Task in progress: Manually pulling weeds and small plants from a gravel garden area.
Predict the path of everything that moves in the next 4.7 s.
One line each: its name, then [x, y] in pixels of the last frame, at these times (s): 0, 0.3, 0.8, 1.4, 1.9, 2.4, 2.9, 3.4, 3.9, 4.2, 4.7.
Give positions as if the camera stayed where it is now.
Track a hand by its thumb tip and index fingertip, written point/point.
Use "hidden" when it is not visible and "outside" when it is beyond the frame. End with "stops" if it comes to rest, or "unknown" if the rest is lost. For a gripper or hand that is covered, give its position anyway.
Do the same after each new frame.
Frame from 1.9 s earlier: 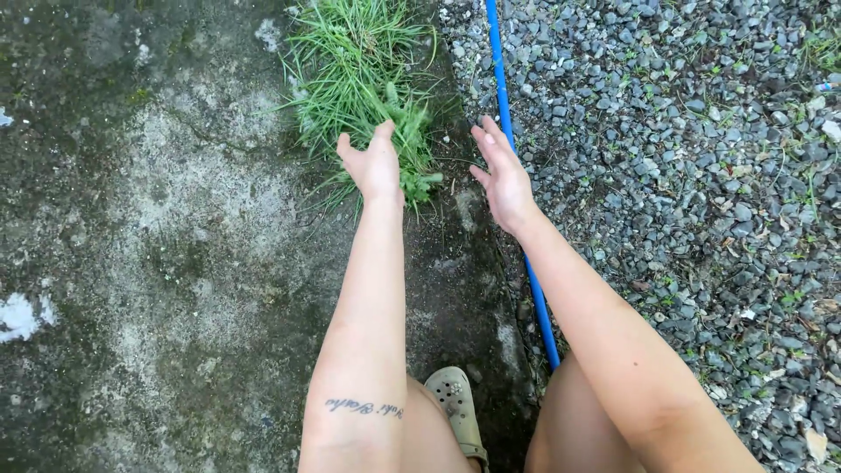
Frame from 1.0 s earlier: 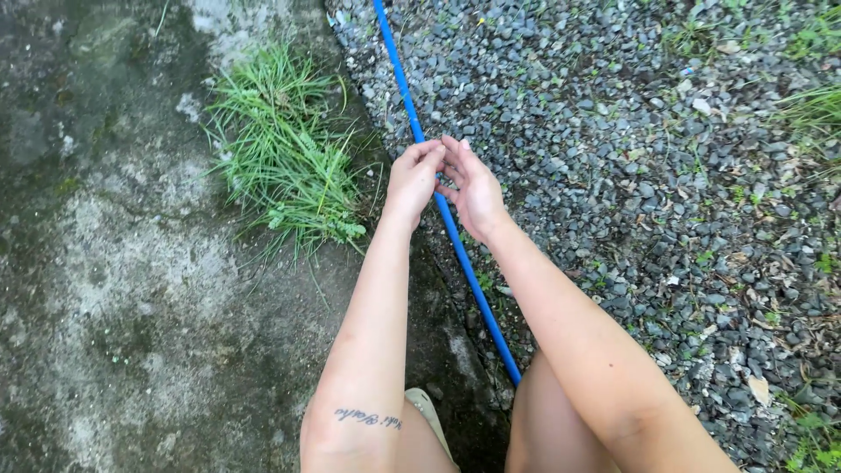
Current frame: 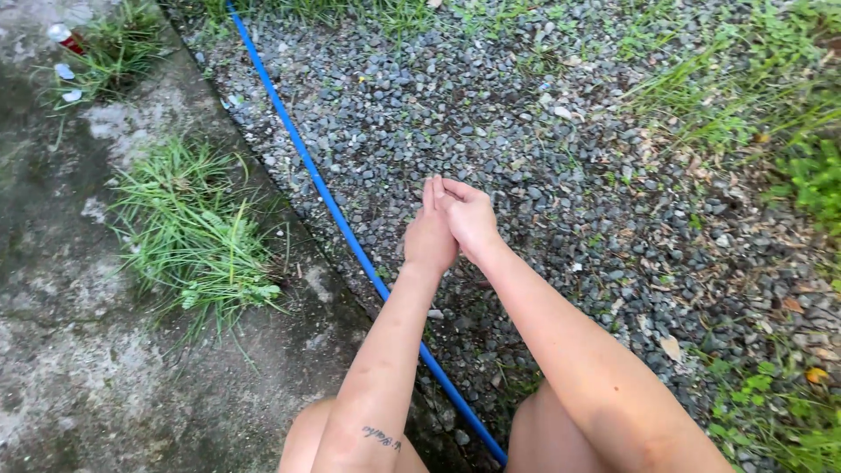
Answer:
handful of small weeds and dry leaves: hidden hidden hidden hidden hidden [584, 234] [584, 234] [584, 234] [601, 235] [549, 232] [537, 228]
left hand: [447, 225]/[433, 178] [463, 193]/[469, 171] [494, 180]/[499, 178] [560, 189]/[554, 196] [566, 222]/[567, 212] [587, 215]/[586, 214] [588, 216]/[588, 214] [560, 220]/[570, 192] [573, 209]/[576, 204] [562, 195]/[577, 203] [552, 186]/[567, 186]
right hand: [437, 193]/[436, 180] [489, 177]/[482, 163] [529, 175]/[527, 173] [626, 195]/[620, 194] [657, 191]/[650, 183] [647, 167]/[649, 162] [620, 212]/[616, 200] [597, 207]/[609, 186] [621, 200]/[622, 195] [584, 201]/[581, 193] [607, 177]/[608, 162]

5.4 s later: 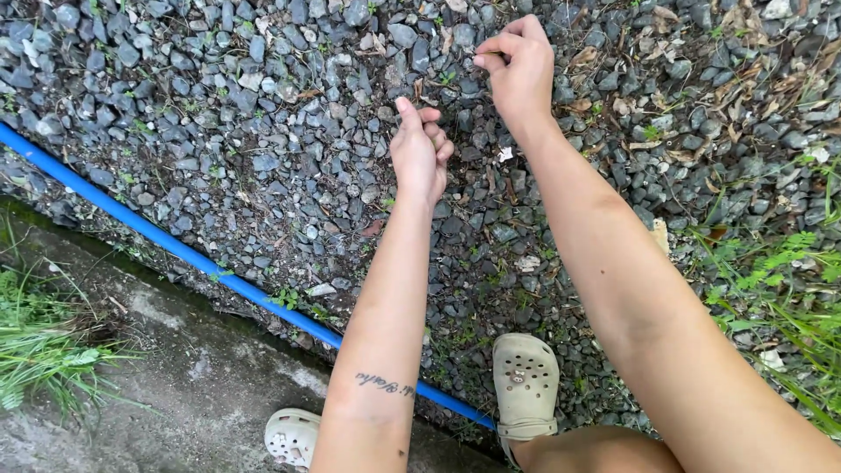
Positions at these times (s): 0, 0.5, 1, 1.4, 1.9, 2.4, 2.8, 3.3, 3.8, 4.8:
handful of small weeds and dry leaves: [430, 138] [428, 146] [428, 134] [419, 151] [420, 155] [418, 155] [448, 124] [454, 124] [465, 125] [465, 125]
left hand: [398, 102]/[433, 118] [408, 114]/[428, 114] [414, 117]/[415, 107] [396, 132]/[395, 119] [399, 132]/[408, 120] [395, 127]/[411, 121] [424, 90]/[448, 95] [442, 84]/[462, 104] [456, 87]/[472, 108] [458, 91]/[476, 111]
right hand: [478, 60]/[480, 51] [493, 42]/[496, 37] [447, 106]/[428, 84] [444, 109]/[434, 97] [443, 113]/[425, 82] [449, 111]/[445, 103] [459, 98]/[452, 87] [541, 61]/[547, 39] [563, 73]/[558, 55] [593, 46]/[601, 31]

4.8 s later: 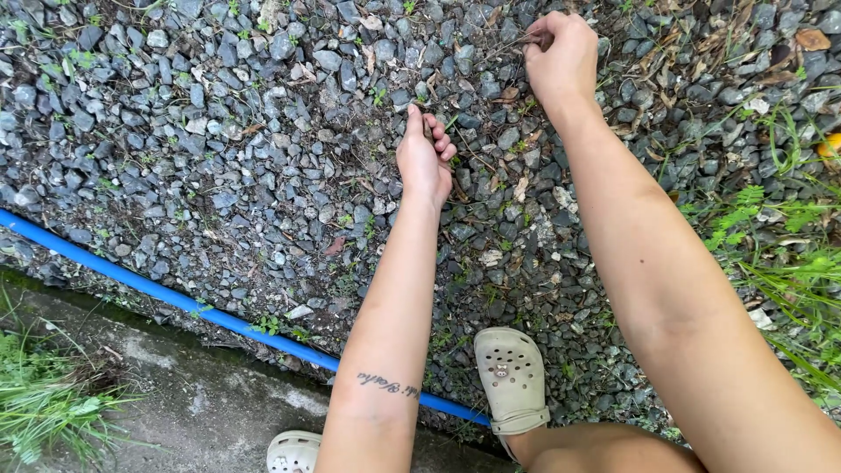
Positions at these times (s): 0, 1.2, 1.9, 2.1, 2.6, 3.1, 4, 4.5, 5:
handful of small weeds and dry leaves: [430, 134] [430, 135] [430, 131] [429, 134] [423, 140] [415, 141] [428, 119] [425, 114] [417, 130]
left hand: [409, 106]/[429, 124] [406, 104]/[426, 121] [409, 105]/[430, 123] [408, 108]/[426, 125] [402, 113]/[421, 128] [397, 116]/[416, 131] [402, 85]/[430, 87] [381, 78]/[426, 80] [377, 94]/[401, 108]
right hand: [530, 47]/[535, 32] [550, 31]/[546, 26] [518, 74]/[505, 57] [517, 105]/[515, 76] [497, 89]/[495, 71] [498, 99]/[490, 88] [441, 126]/[419, 114] [436, 136]/[401, 97] [463, 161]/[450, 137]

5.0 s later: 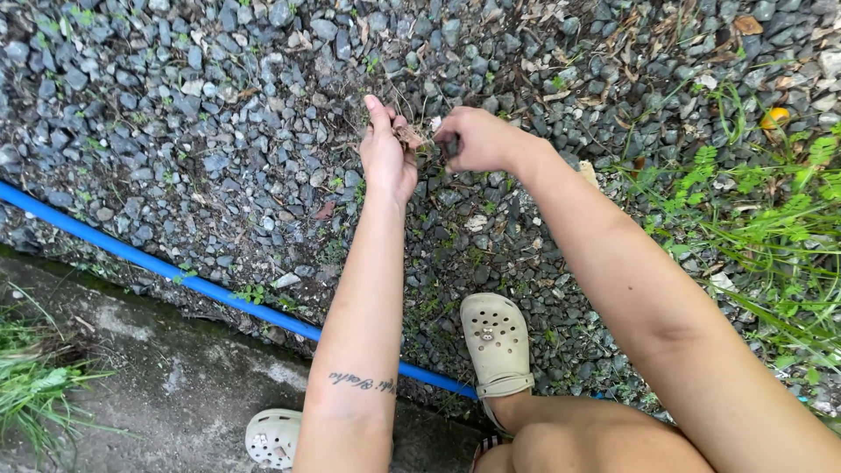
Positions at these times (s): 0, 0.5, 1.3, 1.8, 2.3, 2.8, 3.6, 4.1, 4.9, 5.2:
handful of small weeds and dry leaves: [406, 135] [415, 147] [437, 127] [462, 107] [455, 109] [460, 105] [423, 115] [432, 119] [439, 99] [447, 107]
left hand: [365, 99]/[390, 113] [370, 114]/[400, 129] [416, 97]/[441, 118] [458, 86]/[478, 91] [432, 83]/[466, 95] [427, 70]/[464, 87] [397, 93]/[421, 104] [418, 93]/[433, 87] [427, 68]/[442, 59] [437, 70]/[440, 67]
right hand: [453, 167]/[440, 142] [455, 145]/[453, 135] [447, 128]/[436, 117] [551, 100]/[549, 76] [571, 88]/[563, 85] [477, 88]/[474, 76] [482, 121]/[481, 93] [497, 82]/[490, 75] [510, 64]/[514, 49] [494, 74]/[500, 62]

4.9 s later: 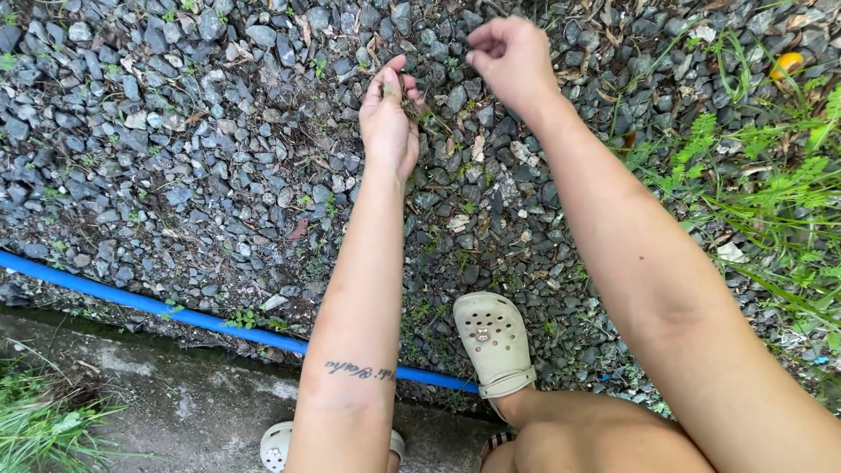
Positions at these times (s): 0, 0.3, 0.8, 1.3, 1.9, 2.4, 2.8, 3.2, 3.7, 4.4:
handful of small weeds and dry leaves: [403, 100] [413, 108] [420, 105] [429, 96] [429, 104] [419, 109] [408, 112] [399, 111] [386, 128] [275, 206]
left hand: [387, 70]/[401, 59] [396, 71]/[401, 67] [408, 63]/[419, 68] [421, 68]/[434, 65] [431, 82]/[441, 75] [420, 87]/[428, 81] [381, 81]/[410, 81] [374, 78]/[398, 78] [344, 85]/[369, 91] [230, 154]/[262, 139]
right hand: [471, 56]/[473, 40] [455, 69]/[460, 55] [469, 31]/[473, 27] [437, 93]/[430, 77] [458, 106]/[468, 85] [472, 71]/[473, 74] [407, 98]/[404, 86] [396, 96]/[390, 66] [383, 168]/[364, 109] [285, 193]/[268, 168]

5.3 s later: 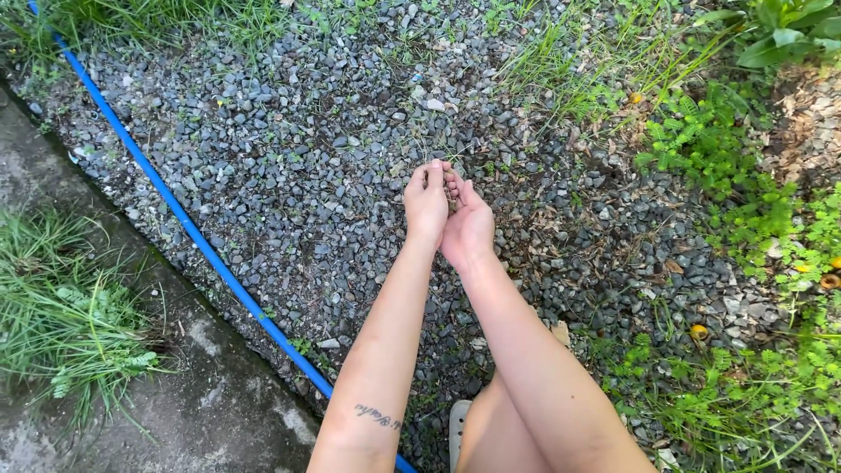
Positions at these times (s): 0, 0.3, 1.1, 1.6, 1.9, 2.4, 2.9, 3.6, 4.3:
handful of small weeds and dry leaves: [445, 188] [433, 190] [374, 199] [334, 218] [321, 229] [294, 276] stops
left hand: [435, 162]/[449, 167] [420, 163]/[435, 169] [349, 174]/[365, 178] [306, 192]/[325, 195] [289, 202]/[310, 205] [231, 206]/[243, 209] [341, 215]/[344, 195] [461, 221]/[467, 215] [534, 255]/[536, 249]
right hand: [471, 182]/[450, 170] [452, 178]/[432, 167] [391, 174]/[374, 169] [358, 194]/[346, 196] [344, 196]/[335, 193] [322, 195]/[318, 190] [380, 186]/[360, 187] [497, 213]/[473, 211] [570, 258]/[549, 249]

